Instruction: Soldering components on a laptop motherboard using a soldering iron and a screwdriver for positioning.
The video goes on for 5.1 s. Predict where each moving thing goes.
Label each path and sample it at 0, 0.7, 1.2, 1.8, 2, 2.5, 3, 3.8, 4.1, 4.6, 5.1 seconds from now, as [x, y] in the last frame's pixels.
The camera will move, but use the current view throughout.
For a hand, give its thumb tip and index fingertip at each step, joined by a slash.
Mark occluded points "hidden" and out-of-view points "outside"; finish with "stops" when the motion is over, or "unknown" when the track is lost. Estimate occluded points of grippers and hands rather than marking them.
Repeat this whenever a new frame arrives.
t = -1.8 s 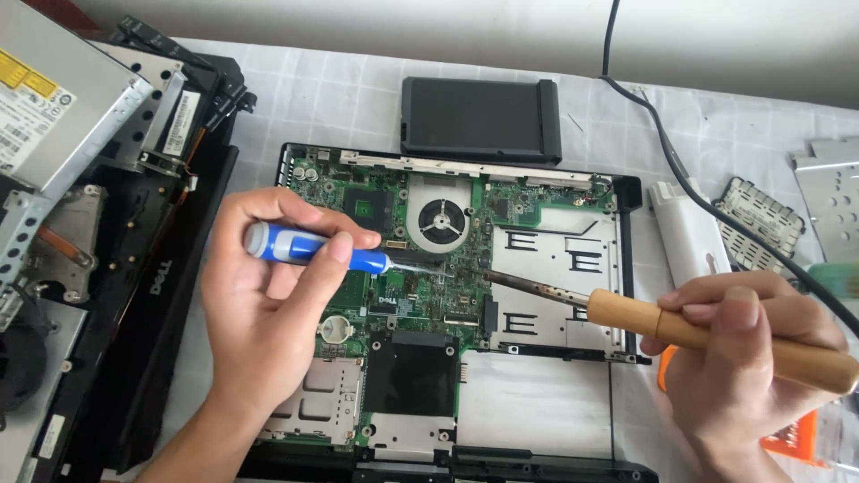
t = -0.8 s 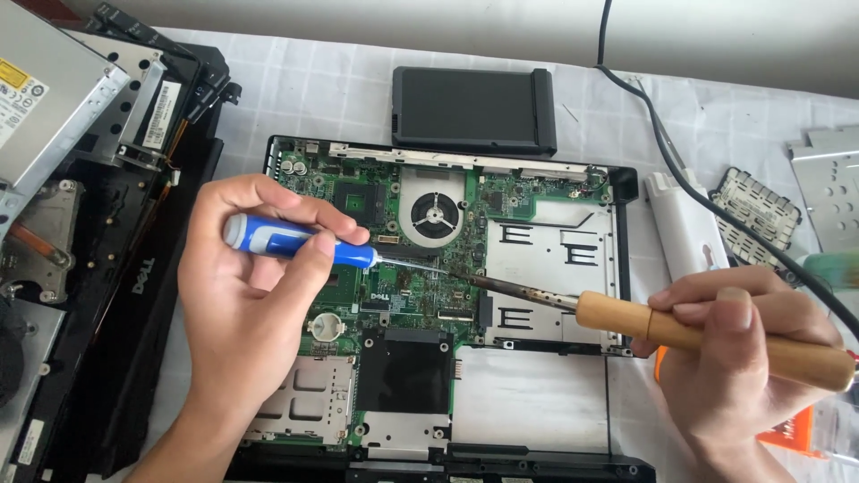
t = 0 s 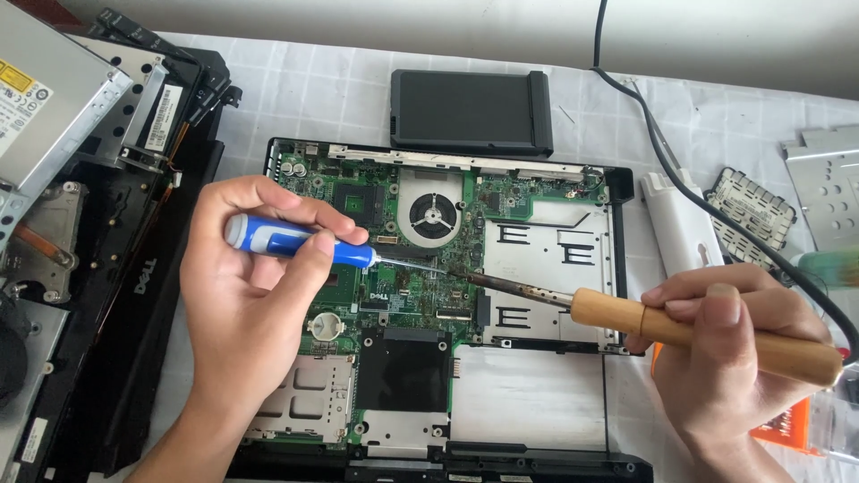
blue and gray screwdriver: [340, 252] [339, 251] [339, 251] [334, 250] [319, 248] [291, 254] [277, 252] [201, 245] [212, 262] [240, 260] [243, 262]
soldering iron with wooden handle: [642, 319] [639, 320] [647, 316] [647, 310] [647, 312] [649, 312] [642, 310] [627, 302] [622, 303] [595, 307] [590, 308]
left hand: [328, 232]/[295, 211] [327, 234]/[296, 210] [328, 234]/[297, 210] [322, 229]/[290, 210] [305, 227]/[270, 206] [243, 212]/[204, 198] [224, 213]/[190, 197] [126, 214]/[92, 200] [149, 216]/[115, 198] [199, 216]/[168, 198] [198, 215]/[170, 199]
right hand: [719, 293]/[685, 329] [716, 295]/[679, 330] [730, 285]/[697, 327] [728, 279]/[697, 322] [724, 283]/[697, 318] [728, 288]/[694, 317] [722, 285]/[688, 313] [695, 301]/[666, 302] [686, 297]/[658, 304] [637, 300]/[625, 304] [631, 289]/[626, 311]

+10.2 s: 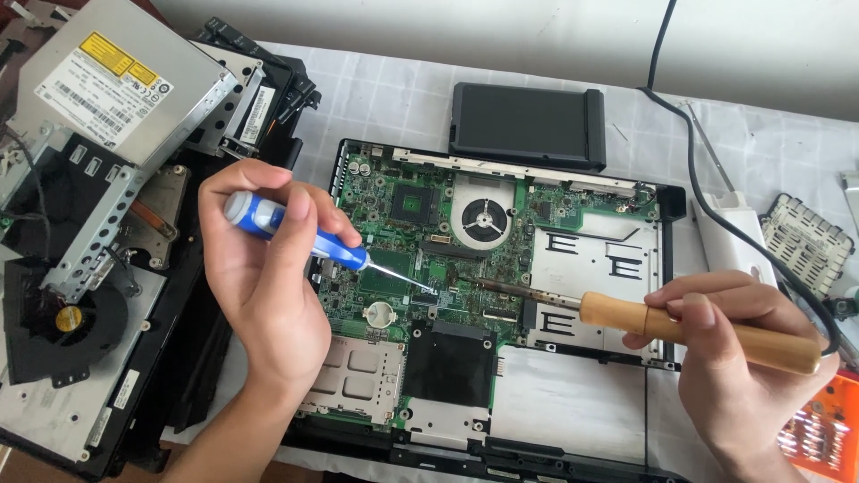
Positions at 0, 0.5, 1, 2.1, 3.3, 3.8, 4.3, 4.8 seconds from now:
blue and gray screwdriver: [329, 247] [329, 246] [333, 250] [354, 245] [352, 245] [353, 245] [358, 243] [375, 245]
soldering iron with wooden handle: [644, 319] [638, 318] [641, 316] [650, 321] [636, 318] [630, 316] [669, 312] [679, 320]
left hand: [304, 203]/[282, 188] [304, 203]/[282, 188] [307, 205]/[285, 190] [335, 203]/[312, 189] [343, 203]/[313, 191] [341, 203]/[315, 190] [346, 203]/[314, 191] [366, 212]/[330, 195]
right hand: [689, 296]/[680, 326] [685, 297]/[673, 326] [683, 292]/[673, 326] [695, 299]/[687, 333] [678, 296]/[667, 326] [674, 297]/[661, 325] [729, 289]/[710, 316] [744, 293]/[735, 332]

